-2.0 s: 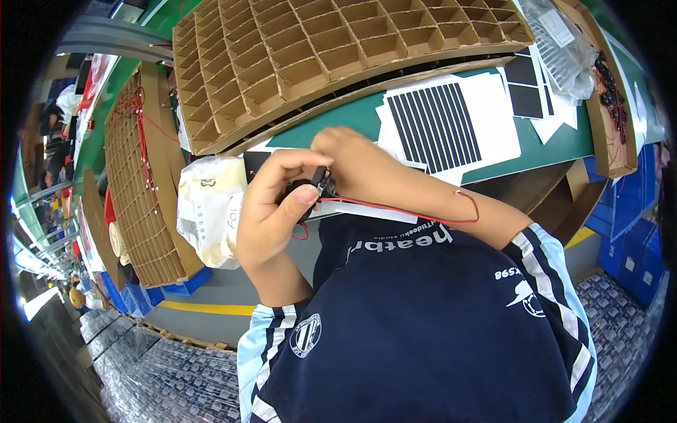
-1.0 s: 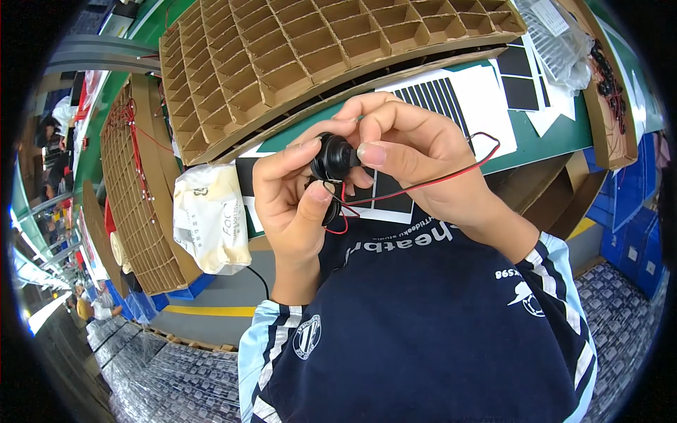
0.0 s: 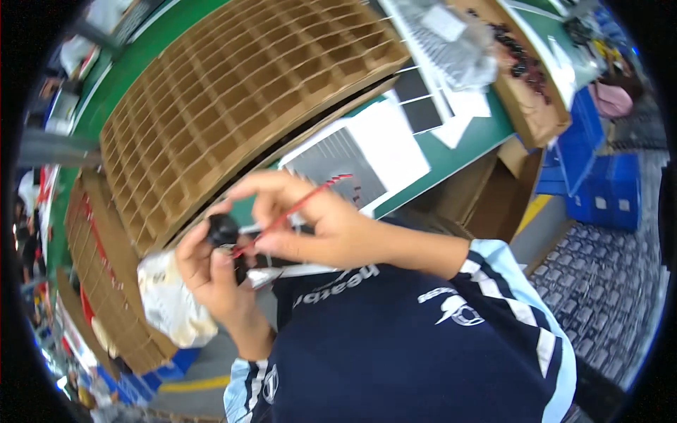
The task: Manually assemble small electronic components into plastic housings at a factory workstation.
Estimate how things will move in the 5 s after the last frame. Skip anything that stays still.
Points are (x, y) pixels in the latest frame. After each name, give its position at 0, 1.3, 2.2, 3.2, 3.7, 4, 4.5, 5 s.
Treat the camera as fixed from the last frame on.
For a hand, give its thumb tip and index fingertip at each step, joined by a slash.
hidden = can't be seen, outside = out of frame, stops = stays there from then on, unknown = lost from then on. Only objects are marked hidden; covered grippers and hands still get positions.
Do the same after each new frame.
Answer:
round black speaker with red wire: (222, 231) (312, 198) (330, 183) (339, 211) (338, 215) (340, 210) (338, 207) (399, 185)
round black speaker with red wire: (240, 269) (309, 228) (315, 200) (308, 235) (309, 240) (313, 237) (314, 236) (271, 250)
thin black foam strip: hidden hidden (359, 141) (358, 203) (348, 206) (349, 203) (358, 200) (353, 203)
left hand: (226, 254)/(208, 223) (323, 199)/(318, 183) (343, 187)/(331, 179) (326, 204)/(339, 196) (323, 206)/(340, 201) (327, 202)/(341, 195) (322, 197)/(327, 175) (279, 216)/(276, 191)
right hand: (264, 247)/(240, 204) (357, 137)/(356, 125) (363, 132)/(369, 116) (374, 200)/(354, 171) (357, 203)/(357, 199) (358, 202)/(359, 196) (354, 225)/(342, 192) (402, 210)/(405, 185)

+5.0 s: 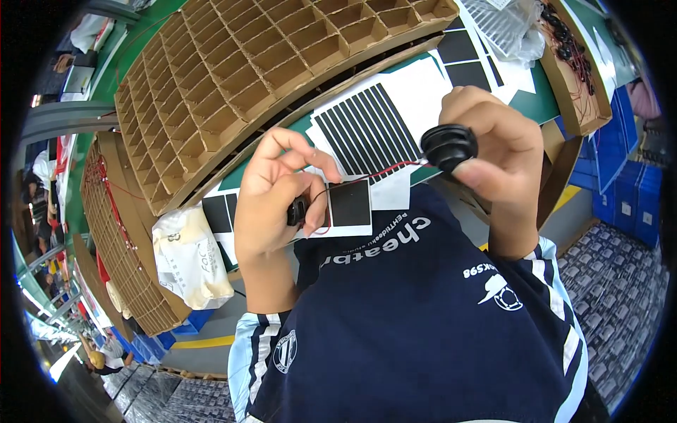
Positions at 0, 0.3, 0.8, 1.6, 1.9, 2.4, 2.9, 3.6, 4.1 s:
round black speaker with red wire: (449, 147) (496, 102) (349, 159) (350, 161) (352, 158) (347, 159) (340, 171) (352, 195) (357, 206)
round black speaker with red wire: (296, 211) (253, 215) (279, 218) (331, 222) (338, 213) (332, 210) (320, 223) (324, 236) (324, 239)
thin black foam strip: (392, 164) (388, 166) (382, 169) (405, 148) (396, 154) (409, 149) (370, 160) (387, 175) (380, 170)
left hand: (307, 174)/(305, 147) (244, 175)/(235, 162) (356, 165)/(339, 139) (321, 151)/(346, 140) (335, 148)/(350, 141) (320, 146)/(330, 136) (303, 158)/(335, 152) (292, 171)/(332, 162) (298, 181)/(342, 174)
right hand: (451, 175)/(455, 148) (491, 131)/(496, 109) (380, 181)/(381, 153) (382, 170)/(390, 157) (369, 173)/(391, 154) (377, 173)/(395, 165) (380, 160)/(397, 153) (386, 188)/(379, 171) (386, 194)/(374, 168)

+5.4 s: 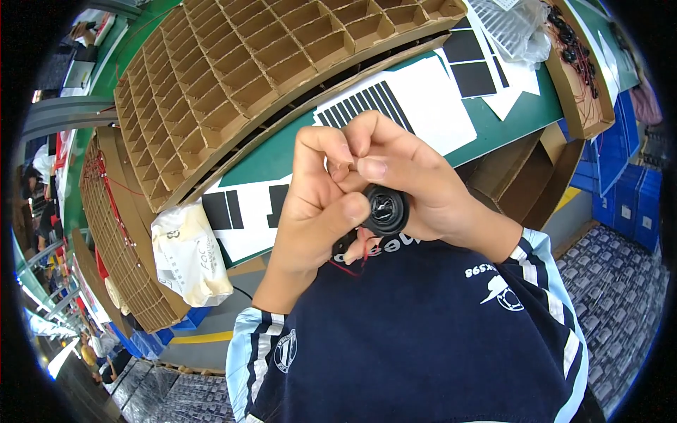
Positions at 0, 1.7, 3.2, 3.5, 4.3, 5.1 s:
round black speaker with red wire: (383, 210) (357, 145) (350, 167) (351, 160) (347, 165) (345, 167)
round black speaker with red wire: (343, 244) (343, 195) (324, 213) hidden hidden hidden
left hand: (358, 199)/(339, 157) (305, 154)/(318, 144) (314, 145)/(315, 126) (356, 165)/(325, 128) (351, 161)/(332, 128) (348, 166)/(340, 129)
right hand: (367, 158)/(360, 145) (359, 173)/(333, 113) (355, 196)/(343, 142) (358, 185)/(350, 134) unknown

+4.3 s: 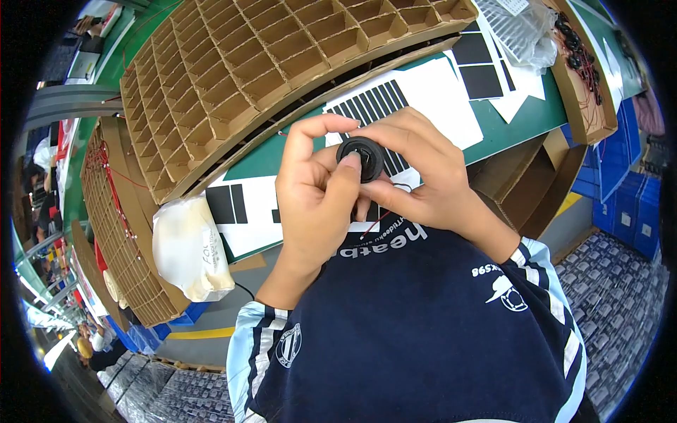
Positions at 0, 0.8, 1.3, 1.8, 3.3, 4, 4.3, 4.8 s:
round black speaker with red wire: (360, 160) (357, 161) (358, 160) (358, 162) (381, 157) (384, 163) (385, 164) (377, 169)
left hand: (364, 156)/(346, 122) (360, 161)/(353, 124) (363, 161)/(356, 124) (359, 162)/(358, 126) (382, 182)/(361, 123) (384, 189)/(364, 130) (380, 189)/(366, 132) (347, 160)/(365, 141)

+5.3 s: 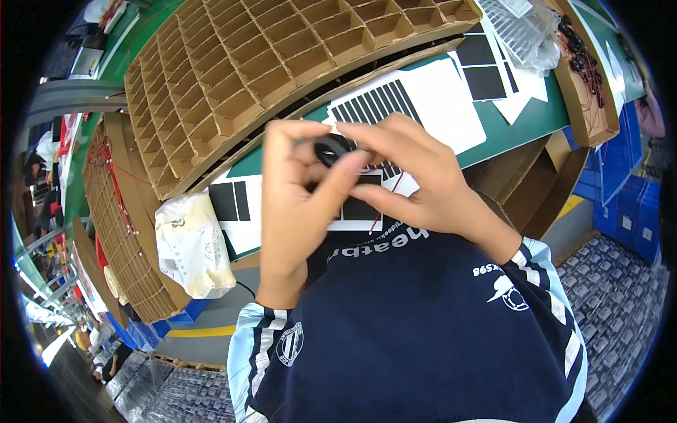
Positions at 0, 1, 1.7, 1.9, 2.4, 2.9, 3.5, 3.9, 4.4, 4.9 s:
round black speaker with red wire: (333, 151) (188, 219) (216, 214) (228, 216) (242, 219) (271, 202) (282, 201) (293, 178) (311, 171) hidden
round black speaker with red wire: (291, 231) (206, 253) (223, 251) (231, 254) (243, 263) (268, 250) (271, 231) (273, 220) (290, 208) (294, 202)
small black adhesive patch: hidden hidden hidden hidden (279, 160) (293, 193) (295, 195) hidden hidden hidden
left hand: (351, 157)/(317, 129) (154, 233)/(195, 188) (191, 235)/(208, 182) (206, 238)/(215, 186) (226, 241)/(235, 186) (247, 222)/(264, 165) (267, 221)/(272, 168) (321, 180)/(276, 155) (343, 173)/(295, 151) (297, 206)/(290, 170)
right hand: (367, 184)/(347, 127) (288, 209)/(277, 200) (286, 205)/(276, 194) (287, 206)/(280, 194) (283, 162)/(286, 162) (299, 188)/(301, 190) (303, 195)/(304, 182) (343, 169)/(327, 209) (416, 184)/(418, 198) (633, 123)/(635, 122)

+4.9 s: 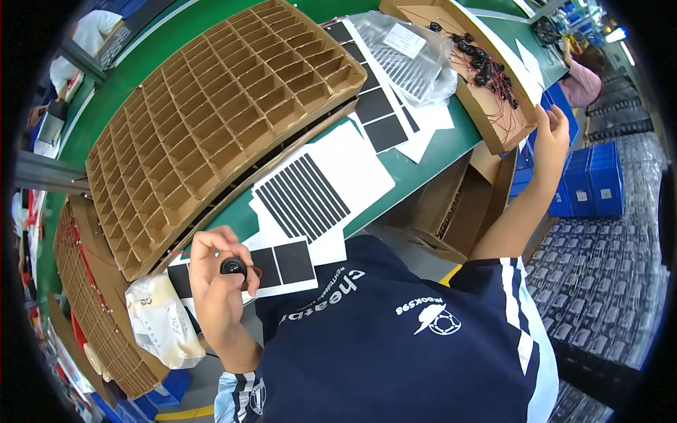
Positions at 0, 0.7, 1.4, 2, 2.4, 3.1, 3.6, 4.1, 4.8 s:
round black speaker with red wire: (234, 271) (213, 267) (176, 277) (174, 272) (198, 256) (229, 249) (236, 251) (281, 216) (292, 200)
left hand: (236, 274)/(226, 246) (206, 266)/(211, 248) (160, 280)/(179, 252) (155, 272)/(187, 267) (176, 256)/(212, 249) (201, 241)/(265, 281) (208, 242)/(273, 253) (298, 218)/(284, 202) (308, 209)/(293, 195)
right hand: (537, 104)/(541, 102) (283, 239)/(277, 229) (237, 282)/(231, 281) (226, 268)/(226, 263) (232, 251)/(227, 236) (237, 251)/(237, 246) (243, 252)/(241, 242) (319, 165)/(315, 151) (378, 124)/(377, 125)

